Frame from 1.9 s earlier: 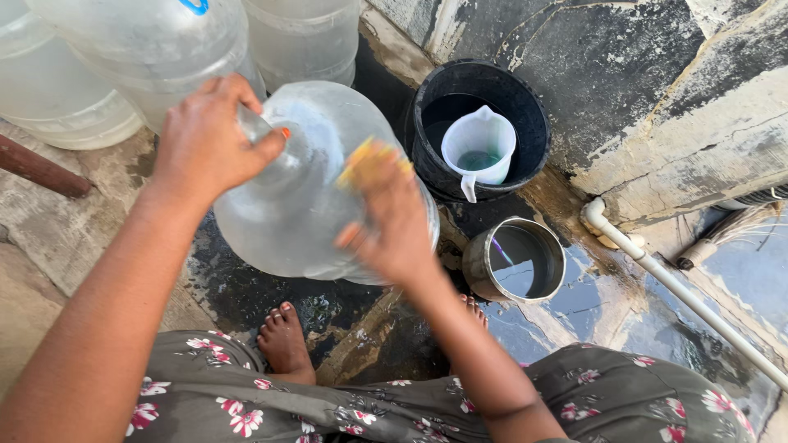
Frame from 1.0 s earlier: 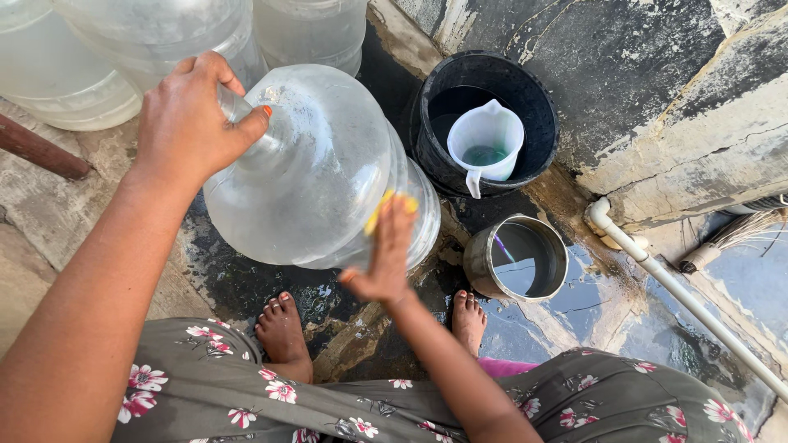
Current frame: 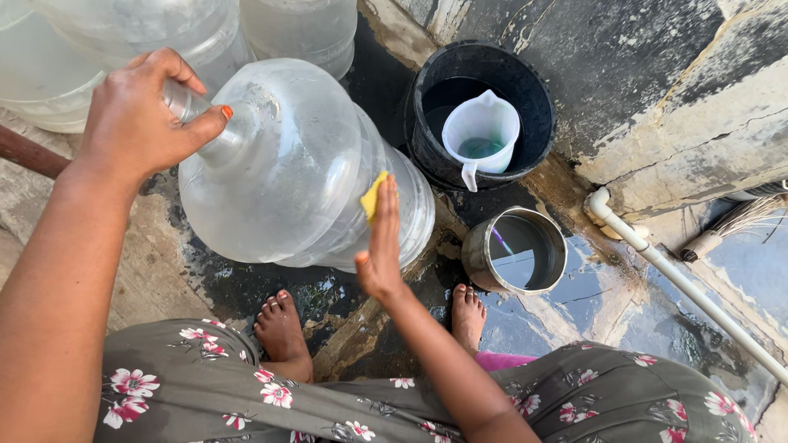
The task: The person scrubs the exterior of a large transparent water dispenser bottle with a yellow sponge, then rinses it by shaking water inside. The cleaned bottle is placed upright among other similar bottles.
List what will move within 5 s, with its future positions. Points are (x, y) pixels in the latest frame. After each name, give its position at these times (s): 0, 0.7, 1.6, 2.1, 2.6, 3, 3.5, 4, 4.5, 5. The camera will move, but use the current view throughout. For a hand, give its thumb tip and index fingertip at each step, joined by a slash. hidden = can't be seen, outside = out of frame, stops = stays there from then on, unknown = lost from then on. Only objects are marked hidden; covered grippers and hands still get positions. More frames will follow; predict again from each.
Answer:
large transparent water bottle: (300, 169) (293, 165) (283, 173) (282, 174) (284, 175) (285, 179) (280, 169) (288, 195) (288, 161) (293, 166)
yellow sponge: (374, 196) (379, 193) (420, 242) (415, 192) (424, 192) (416, 195) (404, 200) (414, 193) (394, 213) (416, 188)
left hand: (222, 118)/(189, 98) (198, 113)/(165, 98) (174, 113)/(140, 103) (161, 117)/(126, 114) (162, 119)/(130, 114) (162, 118)/(129, 111) (149, 112)/(115, 111) (186, 131)/(163, 115) (160, 103)/(116, 100) (175, 104)/(139, 103)
right hand: (362, 252)/(389, 186) (367, 238)/(392, 185) (462, 219)/(408, 219) (415, 201)/(419, 180) (419, 203)/(433, 190) (455, 225)/(408, 226) (397, 213)/(410, 196) (440, 194)/(419, 190) (367, 240)/(397, 207) (397, 210)/(421, 182)

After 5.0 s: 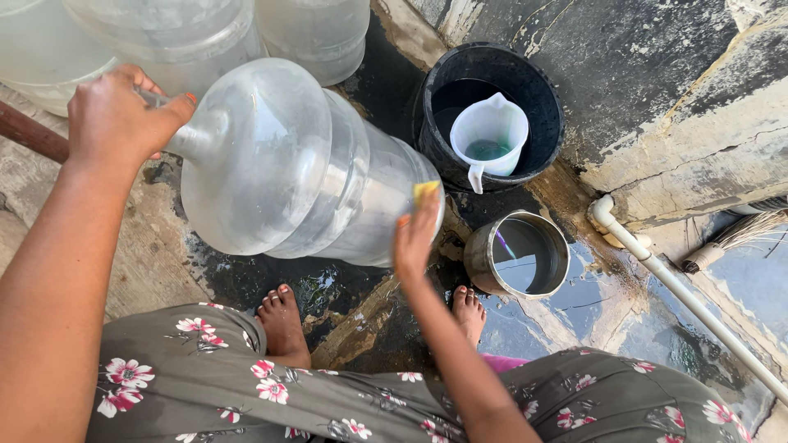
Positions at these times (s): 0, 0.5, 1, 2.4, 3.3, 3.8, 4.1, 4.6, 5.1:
large transparent water bottle: (304, 166) (307, 169) (307, 173) (311, 162) (313, 156) (316, 157) (321, 157) (319, 160) (313, 162)
yellow sponge: (426, 192) (423, 184) (410, 180) (392, 170) (380, 201) (405, 217) (380, 160) (317, 241) (346, 208)
left hand: (191, 100)/(156, 98) (193, 112)/(160, 106) (203, 118)/(167, 107) (219, 118)/(198, 100) (221, 116)/(199, 98) (230, 109)/(203, 93) stops
right hand: (406, 213)/(430, 186) (401, 212)/(426, 179) (391, 209)/(415, 173) (375, 214)/(402, 165) (348, 251)/(383, 200) (372, 258)/(409, 215) (361, 208)/(384, 154) (286, 304)/(316, 231) (305, 271)/(346, 208)

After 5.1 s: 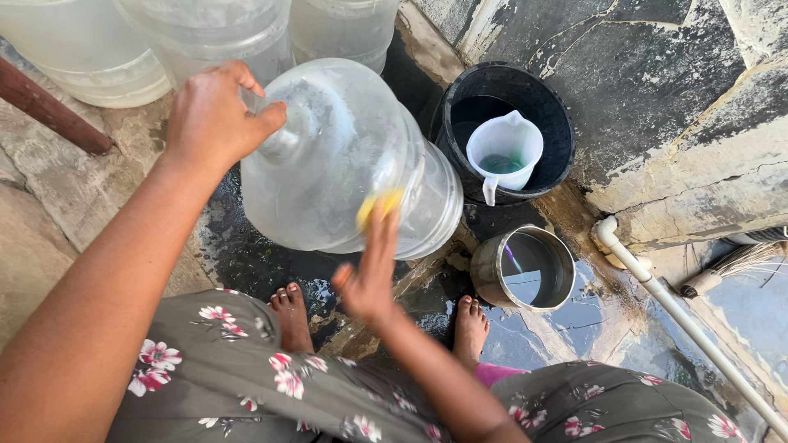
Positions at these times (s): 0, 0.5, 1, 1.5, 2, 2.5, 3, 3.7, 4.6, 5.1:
large transparent water bottle: (347, 162) (351, 167) (347, 178) (345, 176) (351, 176) (356, 174) (342, 182) (339, 171) (335, 166) (329, 165)
yellow sponge: (379, 207) (406, 176) (393, 124) (335, 193) (378, 147) (366, 117) (354, 88) (401, 151) (428, 220) (429, 219)
left hand: (279, 113)/(253, 93) (290, 117)/(266, 98) (313, 119)/(290, 101) (324, 119)/(309, 106) (334, 111)/(319, 101) (326, 110)/(309, 101) (323, 120)/(311, 106) (295, 111)/(283, 97) (257, 101)/(247, 95) (237, 106)/(232, 103)
right hand: (338, 265)/(378, 207) (377, 237)/(410, 171) (403, 169)/(387, 124) (309, 278)/(313, 197) (295, 248)/(355, 142) (231, 269)/(261, 181) (322, 162)/(342, 92) (359, 234)/(400, 156) (397, 248)/(425, 216) (405, 239)/(435, 209)

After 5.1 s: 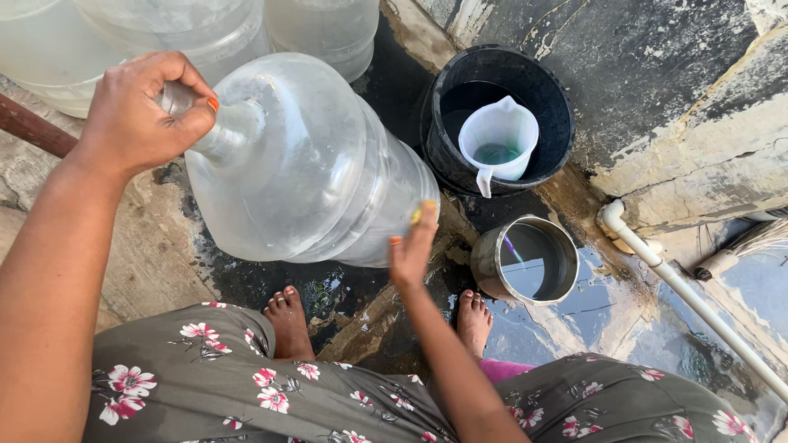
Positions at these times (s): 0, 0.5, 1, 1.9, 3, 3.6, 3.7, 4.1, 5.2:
large transparent water bottle: (310, 164) (307, 163) (304, 165) (305, 175) (301, 169) (305, 176) (311, 176) (301, 177) (304, 173)
yellow sponge: (421, 214) (382, 207) (380, 198) (377, 181) (443, 201) (447, 210) (448, 211) (451, 216) (360, 203)
left hand: (206, 106)/(201, 103) (201, 104)/(196, 103) (187, 104)/(181, 103) (167, 114)/(158, 115) (165, 110)/(154, 107) (183, 111)/(168, 101) (185, 113)/(172, 105) (167, 113)/(150, 109) (178, 114)/(158, 108)
right hand: (396, 236)/(428, 203) (370, 268)/(388, 201) (465, 229)/(419, 219) (393, 223)/(382, 172) (432, 207)/(449, 193) (474, 233)/(433, 225) (478, 229)/(441, 216) (453, 222)/(457, 211) (340, 269)/(367, 200)

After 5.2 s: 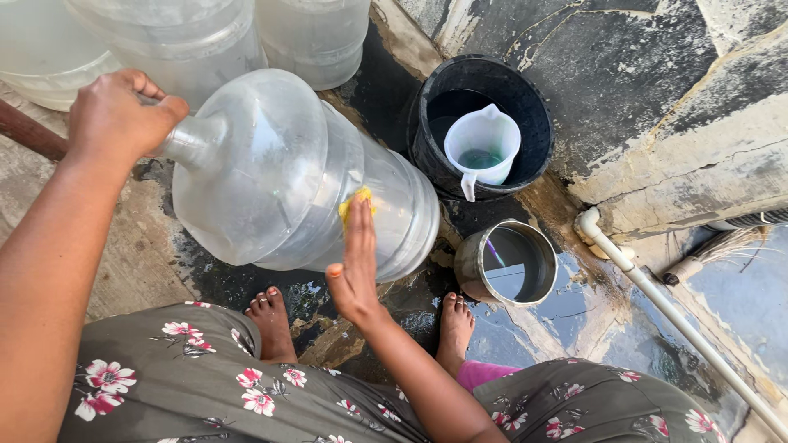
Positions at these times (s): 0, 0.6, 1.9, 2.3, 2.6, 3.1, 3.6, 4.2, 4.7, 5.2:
large transparent water bottle: (300, 176) (309, 180) (317, 176) (316, 183) (319, 182) (317, 185) (325, 182) (320, 168) stops
yellow sponge: (356, 206) (366, 191) (345, 180) (364, 134) (326, 173) (337, 111) (349, 161) (320, 235) (394, 180) (345, 227)
left hand: (180, 114)/(161, 107) (213, 117)/(190, 105) (250, 128)/(215, 102) (247, 138)/(219, 108) (246, 134)/(219, 104) (273, 138)/(241, 107) (271, 142)/(243, 108) (250, 110)/(217, 92) (264, 116)/(235, 95) (242, 120)/(213, 96)
right hand: (335, 267)/(361, 203) (349, 262)/(368, 187) (312, 277)/(329, 185) (375, 180)/(371, 117) (277, 271)/(303, 182) (292, 161)/(312, 103) (296, 240)/(329, 158) (275, 314)/(304, 236) (362, 231)/(399, 171) (301, 288)/(344, 237)

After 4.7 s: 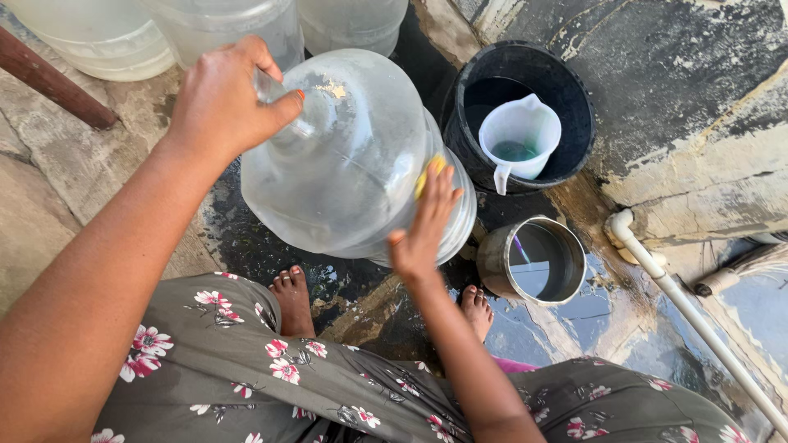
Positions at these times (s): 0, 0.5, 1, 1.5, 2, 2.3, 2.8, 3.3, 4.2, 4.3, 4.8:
large transparent water bottle: (353, 160) (349, 156) (349, 153) (353, 151) (354, 153) (349, 151) (350, 152) (345, 154) (337, 168) (337, 167) (329, 171)
yellow sponge: (431, 175) (375, 222) (447, 195) (436, 219) (371, 231) (436, 217) (447, 190) (468, 224) (443, 180) (432, 171) (474, 209)
left hand: (298, 102)/(269, 78) (275, 105)/(245, 78) (271, 96)/(241, 75) (258, 99)/(237, 77) (272, 93)/(241, 77) (268, 98)/(240, 78) (269, 105)/(241, 77) (254, 106)/(231, 82) (229, 85)/(189, 93) (229, 88)/(195, 104) (206, 91)/(173, 102)
right hand: (394, 228)/(436, 165) (327, 282)/(373, 232) (429, 229)/(454, 184) (401, 242)/(441, 211) (323, 287)/(369, 229) (402, 239)/(442, 217) (423, 222)/(451, 183) (498, 228)/(465, 213) (441, 218)/(442, 173) (428, 226)/(433, 170) (477, 216)/(479, 210)

